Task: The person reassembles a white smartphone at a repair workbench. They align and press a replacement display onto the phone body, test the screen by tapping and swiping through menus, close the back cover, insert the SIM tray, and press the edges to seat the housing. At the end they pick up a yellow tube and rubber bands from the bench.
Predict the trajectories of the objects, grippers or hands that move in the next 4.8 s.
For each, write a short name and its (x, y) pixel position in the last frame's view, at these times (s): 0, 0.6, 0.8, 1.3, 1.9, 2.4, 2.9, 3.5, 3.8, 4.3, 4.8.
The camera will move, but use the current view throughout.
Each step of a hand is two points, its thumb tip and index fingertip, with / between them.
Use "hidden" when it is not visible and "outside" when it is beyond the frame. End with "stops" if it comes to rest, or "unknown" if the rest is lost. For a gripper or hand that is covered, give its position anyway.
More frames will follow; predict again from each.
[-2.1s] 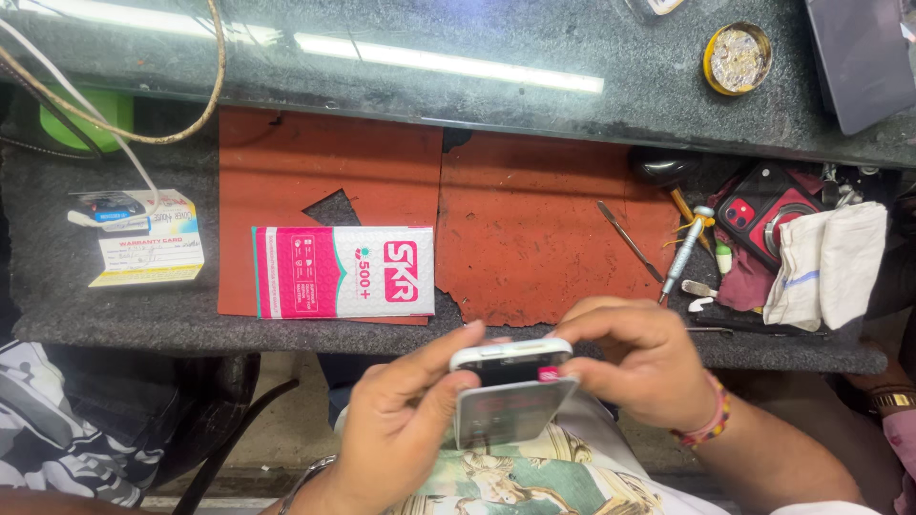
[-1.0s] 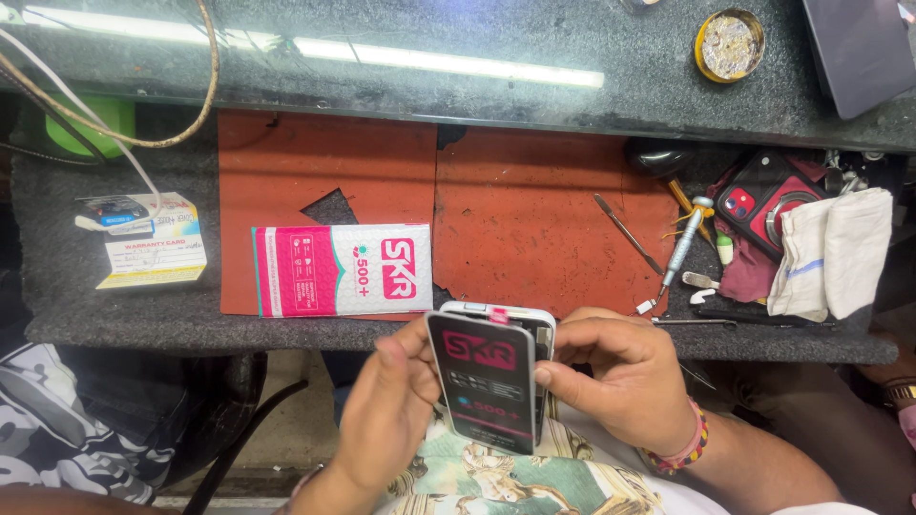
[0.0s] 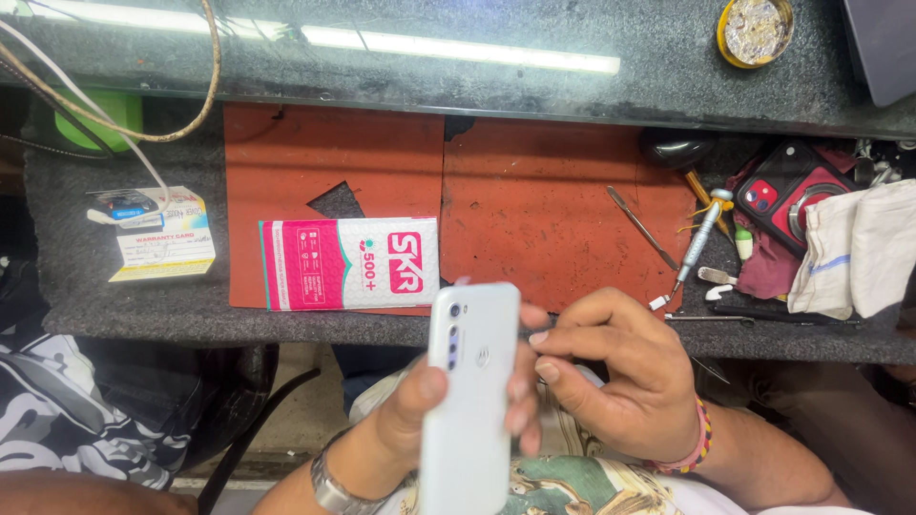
white smartphone: (471, 398) (492, 320) (481, 356) (505, 372) (502, 351) (505, 354) (505, 303) (471, 250) (462, 232) (447, 250) (448, 259)
replacement display with pink SKR film: hidden (487, 314) (481, 356) (511, 375) (520, 374) (524, 346) (515, 266) (455, 194) (451, 181) (440, 215) (445, 239)
left hand: (438, 376)/(543, 318) (460, 315)/(453, 265) (394, 307)/(509, 289) (448, 324)/(544, 316) (455, 314)/(551, 324) (451, 307)/(553, 301) (435, 213)/(540, 205) (340, 166)/(450, 127) (334, 147)/(447, 116) (309, 198)/(459, 126) (322, 222)/(475, 148)
right hand: (549, 366)/(546, 340) (542, 340)/(510, 307) (540, 353)/(501, 333) (540, 293)/(521, 275) (569, 301)/(559, 290) (559, 238)/(546, 219) (587, 161)/(589, 130) (555, 339)/(549, 331) (556, 332)/(543, 319) (555, 317)/(557, 328) (545, 327)/(571, 345)

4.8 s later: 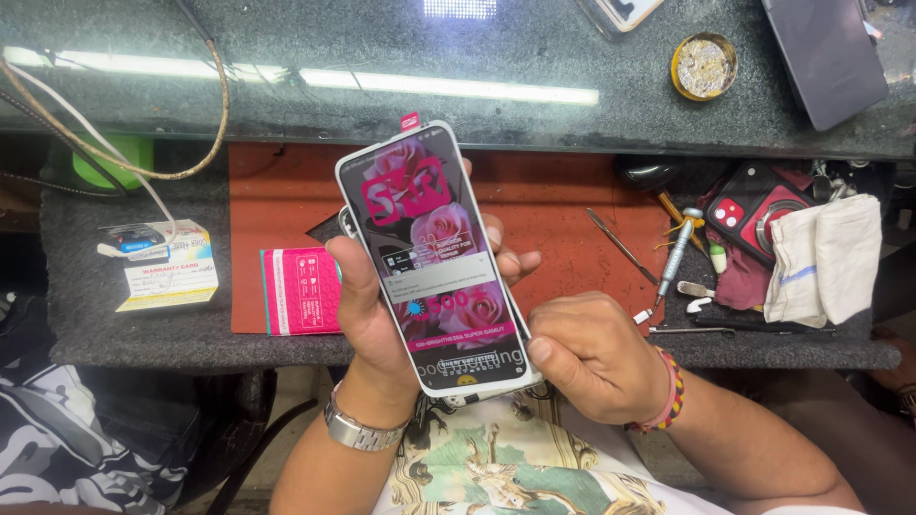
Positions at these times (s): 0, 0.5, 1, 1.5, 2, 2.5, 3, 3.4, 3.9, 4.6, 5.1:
white smartphone: (439, 279) (454, 307) (504, 309) (515, 339) (547, 356) (551, 350) (542, 344) (525, 348) (484, 354) (475, 335) (467, 329)
replacement display with pink SKR film: (435, 260) (462, 298) (509, 307) (570, 373) (585, 431) (600, 419) (589, 405) (549, 397) (450, 377) (451, 361) (448, 359)
left hand: (320, 248)/(461, 176) (371, 266)/(482, 211) (431, 263)/(519, 251) (491, 358)/(507, 333) (493, 376)/(505, 355) (488, 402)/(509, 365) (494, 367)/(496, 308) (507, 440)/(515, 375) (437, 373)/(455, 375) (435, 354)/(456, 345) (424, 355)/(450, 339)
right hand: (534, 343)/(560, 360) (517, 306)/(506, 316) (547, 297)/(532, 286) (603, 369)/(573, 355) (601, 440)/(609, 423) (610, 424)/(617, 415) (618, 415)/(605, 405) (579, 420)/(568, 392) (528, 399)/(536, 365) (509, 371)/(518, 350) (504, 364)/(520, 346)

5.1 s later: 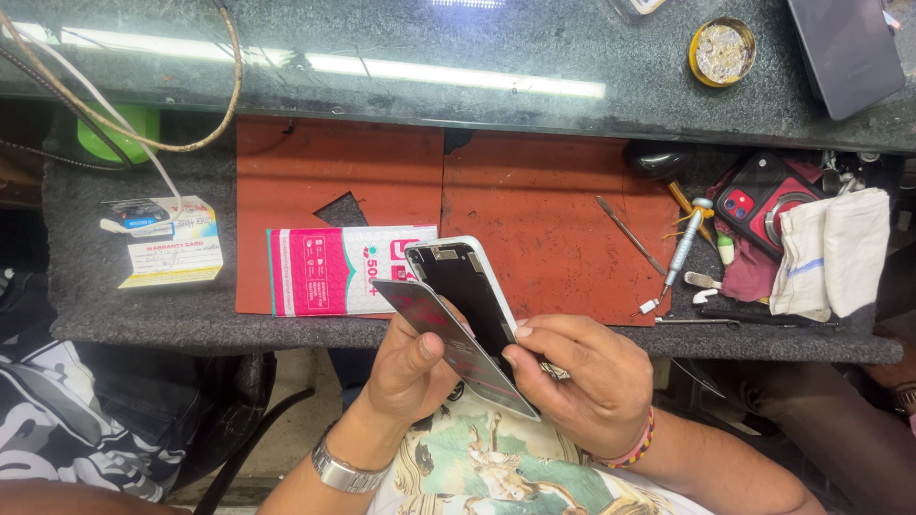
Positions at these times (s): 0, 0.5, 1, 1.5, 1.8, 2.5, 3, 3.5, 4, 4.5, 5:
white smartphone: (472, 315) (466, 313) (472, 307) (473, 309) (472, 309) (468, 277) (474, 228) (488, 196) (499, 197) (508, 213) (520, 242)
replacement display with pink SKR film: (452, 345) (449, 351) (455, 346) (456, 347) (458, 346) (443, 302) (456, 233) (495, 192) (515, 192) (511, 213) (520, 242)
left hand: (429, 341)/(454, 326) (419, 356)/(456, 347) (431, 354)/(465, 337) (434, 357)/(467, 331) (427, 356)/(466, 328) (378, 288)/(435, 241) (356, 222)/(438, 169) (395, 213)/(489, 154) (398, 271)/(484, 152) (499, 258)/(413, 177) (487, 265)/(486, 206)
right hand: (510, 351)/(526, 332) (510, 354)/(524, 332) (520, 339)/(538, 323) (522, 341)/(533, 326) (522, 344)/(540, 328) (570, 317)/(544, 309) (592, 301)/(577, 262) (531, 303)/(571, 181) (541, 304)/(596, 199) (537, 314)/(571, 244) (578, 287)/(582, 234)

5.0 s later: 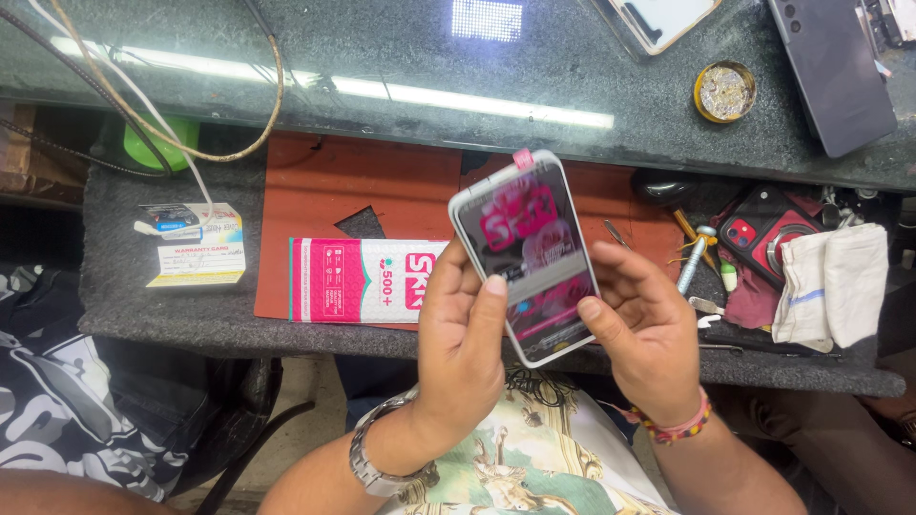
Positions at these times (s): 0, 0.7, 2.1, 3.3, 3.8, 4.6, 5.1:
white smartphone: (530, 260) (511, 309) (511, 355) (515, 379) (522, 382) stops
replacement display with pink SKR film: (530, 260) (508, 320) hidden hidden hidden hidden hidden
thin metal pry tool: hidden hidden hidden (633, 268) (606, 399) (606, 404) (580, 416)
left hand: (497, 280)/(498, 225) (497, 325)/(485, 282) (504, 370)/(506, 256) (448, 283)/(564, 317) (460, 295)/(568, 320) (466, 304)/(565, 327) (466, 306)/(562, 322)
right hand: (584, 307)/(589, 256) (569, 354)/(586, 308) (520, 434)/(530, 420) (643, 304)/(643, 288) (562, 392)/(570, 388) (553, 390)/(569, 389) (543, 389)/(566, 387)

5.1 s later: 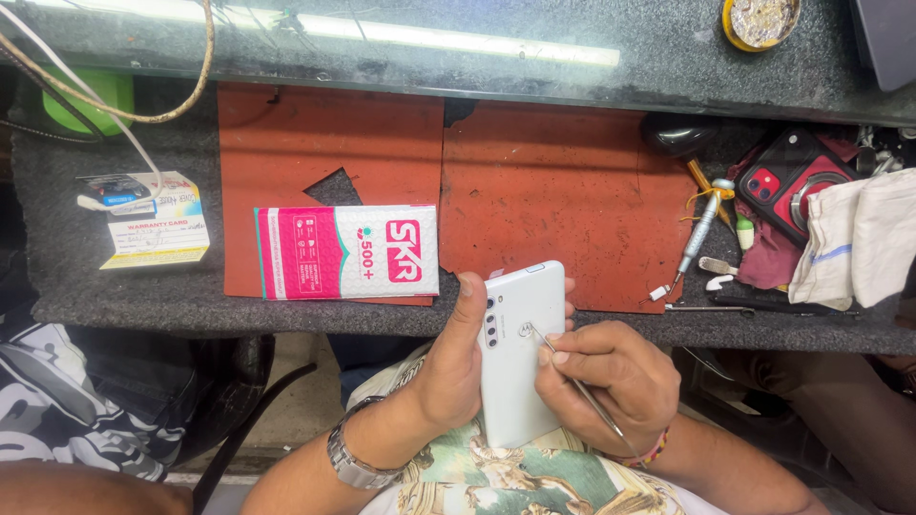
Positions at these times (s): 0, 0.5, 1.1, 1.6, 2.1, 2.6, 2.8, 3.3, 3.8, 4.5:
white smartphone: (522, 355) (523, 350) (486, 288) (539, 270) (534, 270) (520, 264) (526, 258) (524, 257) (524, 250) (505, 254)
replacement display with pink SKR film: hidden hidden hidden (536, 270) (534, 270) (520, 264) (526, 258) (524, 257) (524, 250) (505, 254)
thin metal pry tool: (580, 386) (674, 373) (553, 257) hidden hidden hidden hidden hidden hidden hidden
left hand: (458, 274)/(562, 286) (534, 336)/(567, 302) (482, 262)/(492, 217) (454, 207)/(483, 168) (435, 213)/(479, 166) (487, 204)/(496, 157) (485, 188)/(493, 135) (463, 229)/(486, 169) (483, 280)/(515, 216) (455, 266)/(479, 184)
right hand: (541, 358)/(565, 357) (632, 305)/(618, 299) (573, 298)/(579, 249) (604, 285)/(506, 271) (582, 269)/(506, 261) (587, 260)/(508, 277) (589, 257)/(515, 259) (535, 301)/(503, 269) (529, 337)/(508, 262) (542, 324)/(576, 205)

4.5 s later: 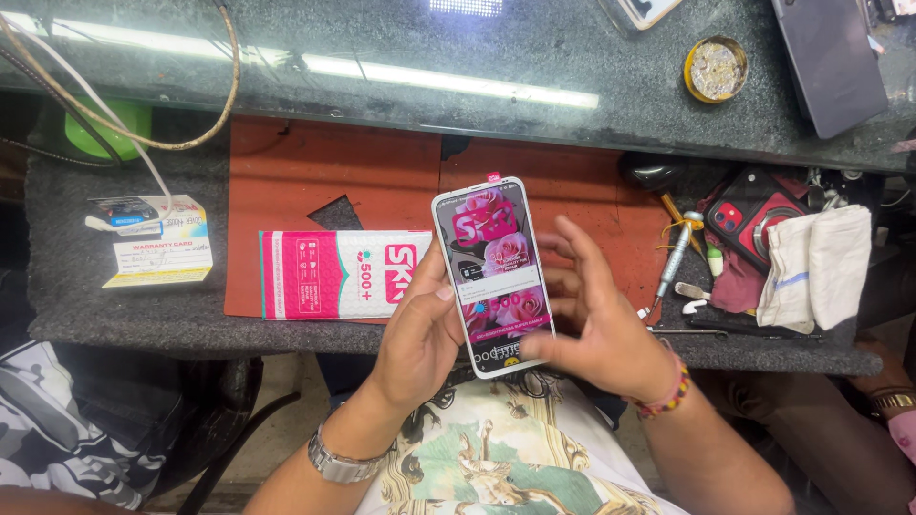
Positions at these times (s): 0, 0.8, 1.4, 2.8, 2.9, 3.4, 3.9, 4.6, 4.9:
white smartphone: (495, 278) (514, 300) (515, 292) (512, 298) (511, 298) (506, 294) (506, 291) (487, 268) (487, 271)
replacement display with pink SKR film: (495, 278) (514, 300) (515, 292) (512, 298) (511, 298) (506, 294) (506, 291) (487, 268) (487, 271)
left hand: (449, 288)/(471, 213) (485, 333)/(499, 240) (492, 347)/(496, 244) (492, 330)/(489, 243) (485, 328)/(491, 244) (472, 322)/(487, 237) (466, 314)/(492, 239) (446, 302)/(460, 214) (448, 306)/(459, 215)
right hand: (530, 346)/(560, 234) (586, 274)/(566, 231) (531, 317)/(509, 300) (522, 366)/(506, 303) (528, 359)/(508, 296) (537, 361)/(506, 295) (543, 357)/(505, 293) (513, 392)/(504, 354) (557, 344)/(564, 301)

